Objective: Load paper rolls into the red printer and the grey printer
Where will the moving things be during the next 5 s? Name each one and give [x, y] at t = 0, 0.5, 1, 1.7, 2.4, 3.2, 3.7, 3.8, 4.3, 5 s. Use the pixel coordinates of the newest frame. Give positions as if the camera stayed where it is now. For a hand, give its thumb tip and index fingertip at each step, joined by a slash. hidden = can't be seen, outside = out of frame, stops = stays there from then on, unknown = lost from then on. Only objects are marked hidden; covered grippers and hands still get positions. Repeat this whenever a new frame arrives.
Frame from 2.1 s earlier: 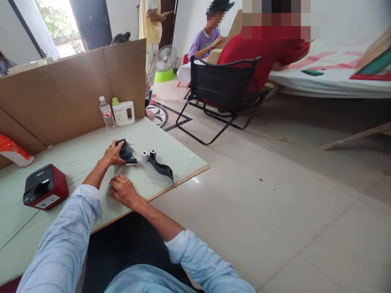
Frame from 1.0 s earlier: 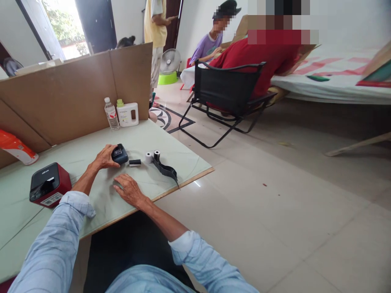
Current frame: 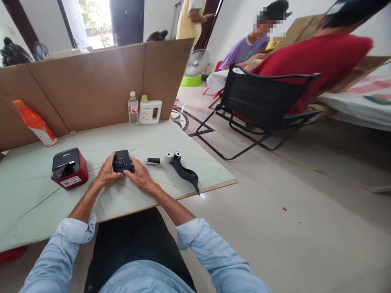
left hand: [122, 174]/[117, 153] [118, 176]/[116, 165] [117, 175]/[116, 163] [107, 168]/[113, 163] [108, 163]/[110, 158] [108, 163]/[111, 163] [110, 162]/[110, 162] [111, 162]/[110, 161] [110, 163]/[111, 156] [110, 163]/[112, 155]

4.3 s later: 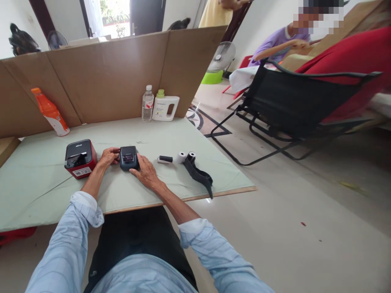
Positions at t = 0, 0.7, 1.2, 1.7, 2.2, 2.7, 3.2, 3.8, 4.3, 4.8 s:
small paper roll with dark printed strip: hidden hidden hidden hidden hidden [128, 155] [128, 155] [126, 149] [126, 147] [128, 141]
left hand: [120, 156]/[121, 150] [120, 156]/[122, 148] [120, 156]/[122, 148] [120, 157]/[123, 147] [120, 156]/[123, 147] [122, 149]/[121, 149] [124, 163]/[124, 141] [127, 158]/[123, 138] [127, 156]/[122, 137] [128, 159]/[125, 142]
right hand: [131, 169]/[135, 153] [131, 169]/[135, 152] [131, 169]/[135, 153] [131, 168]/[135, 153] [131, 168]/[135, 152] [131, 168]/[135, 153] [130, 162]/[130, 149] [133, 150]/[126, 146] [129, 147]/[124, 144] [131, 135]/[129, 138]

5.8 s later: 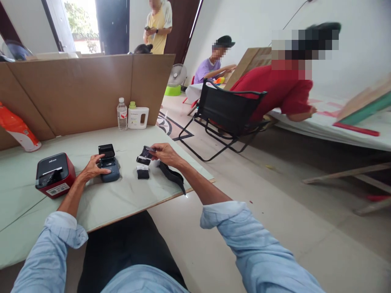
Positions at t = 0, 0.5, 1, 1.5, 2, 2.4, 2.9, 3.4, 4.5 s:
small paper roll with black strip: [143, 174] [143, 174] [143, 174] [141, 172] [127, 174] [125, 178] [116, 177] [111, 163] [103, 162]
small paper roll with dark printed strip: [144, 158] [146, 159] [150, 157] [143, 159] [140, 171] stops
left hand: [110, 171]/[105, 155] [111, 166]/[106, 156] [137, 172]/[149, 167] [130, 173]/[136, 169] [127, 173]/[125, 179] [127, 180]/[125, 182] [116, 179]/[120, 176] [110, 182]/[111, 169] [104, 167]/[105, 166]
right hand: [146, 152]/[149, 155] [147, 156]/[150, 159] [154, 156]/[151, 157] [151, 162]/[144, 158] [134, 183]/[132, 169] [127, 174]/[130, 178] [122, 172]/[126, 178] [116, 156]/[119, 160] [107, 157]/[106, 161]

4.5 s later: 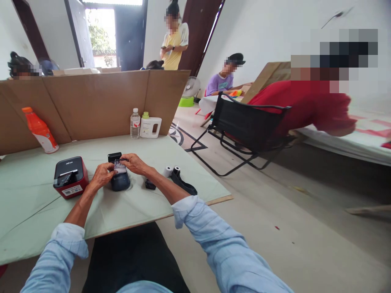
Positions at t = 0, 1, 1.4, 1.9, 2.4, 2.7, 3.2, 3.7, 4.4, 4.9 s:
small paper roll with black strip: [120, 166] [118, 170] [118, 174] [119, 172] [120, 174] [120, 173] hidden hidden hidden hidden
left hand: [116, 172]/[116, 171] [115, 172]/[117, 172] [115, 175]/[120, 174] [107, 168]/[110, 160] [110, 163]/[112, 157] [112, 171]/[115, 166] [116, 187]/[115, 169] [118, 190]/[115, 170] [119, 191]/[117, 171] [119, 190]/[112, 166]
right hand: [120, 162]/[119, 166] [122, 170]/[119, 171] [124, 176]/[120, 176] [125, 182]/[119, 181] [125, 182]/[119, 180] [125, 182]/[119, 180] [123, 182]/[118, 181] [121, 189]/[122, 170] [122, 188]/[123, 171] [122, 188]/[126, 170]

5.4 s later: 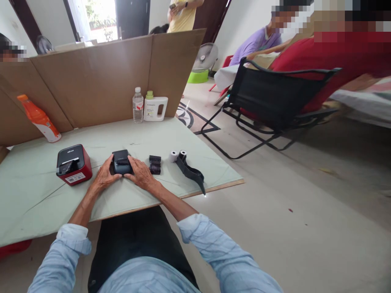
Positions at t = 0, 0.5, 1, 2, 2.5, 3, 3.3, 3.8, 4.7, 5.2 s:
grey portable printer: [122, 163] [121, 163] [120, 162] [120, 161] [136, 141] [140, 144] stops
left hand: [120, 175]/[113, 154] [120, 175]/[115, 156] [118, 174]/[112, 155] [118, 173]/[111, 155] [137, 154]/[131, 135] [139, 154]/[135, 141] [139, 156]/[136, 147] [148, 172]/[150, 168] [73, 176]/[53, 166] [78, 176]/[67, 168]
right hand: [124, 175]/[126, 156] [124, 174]/[125, 156] [124, 173]/[123, 155] [123, 173]/[122, 156] [141, 151]/[138, 135] [149, 156]/[148, 143] [150, 165]/[152, 154] [155, 162]/[154, 156] [118, 172]/[119, 156] [79, 179]/[80, 159]

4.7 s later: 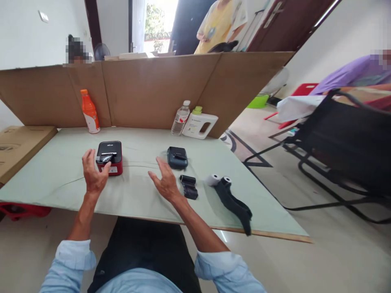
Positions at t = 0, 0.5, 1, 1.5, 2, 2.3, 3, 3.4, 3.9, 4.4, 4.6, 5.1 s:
red printer with black lid: [110, 158] [109, 152] [149, 164] stops
paper roll with wide black strip: hidden hidden hidden hidden hidden hidden hidden hidden [151, 166] [151, 166] [151, 165] [150, 150]
left hand: [109, 163]/[96, 149] [113, 164]/[104, 154] [151, 177]/[141, 157] [143, 177]/[140, 158] [141, 175]/[141, 165] [142, 175]/[141, 165] [143, 176]/[142, 164] [143, 176]/[142, 166] [140, 173]/[141, 165] [145, 171]/[148, 165] [149, 164]/[152, 162] [152, 160]/[151, 155]
right hand: [150, 172]/[154, 158] [112, 167]/[117, 149] [152, 178]/[156, 161] [154, 180]/[162, 164] [154, 180]/[163, 163] [154, 179]/[163, 163] [155, 179]/[164, 162] [156, 179]/[165, 163] [154, 179]/[162, 162] [153, 177]/[166, 159] [152, 170]/[156, 154] [152, 147]/[151, 152]

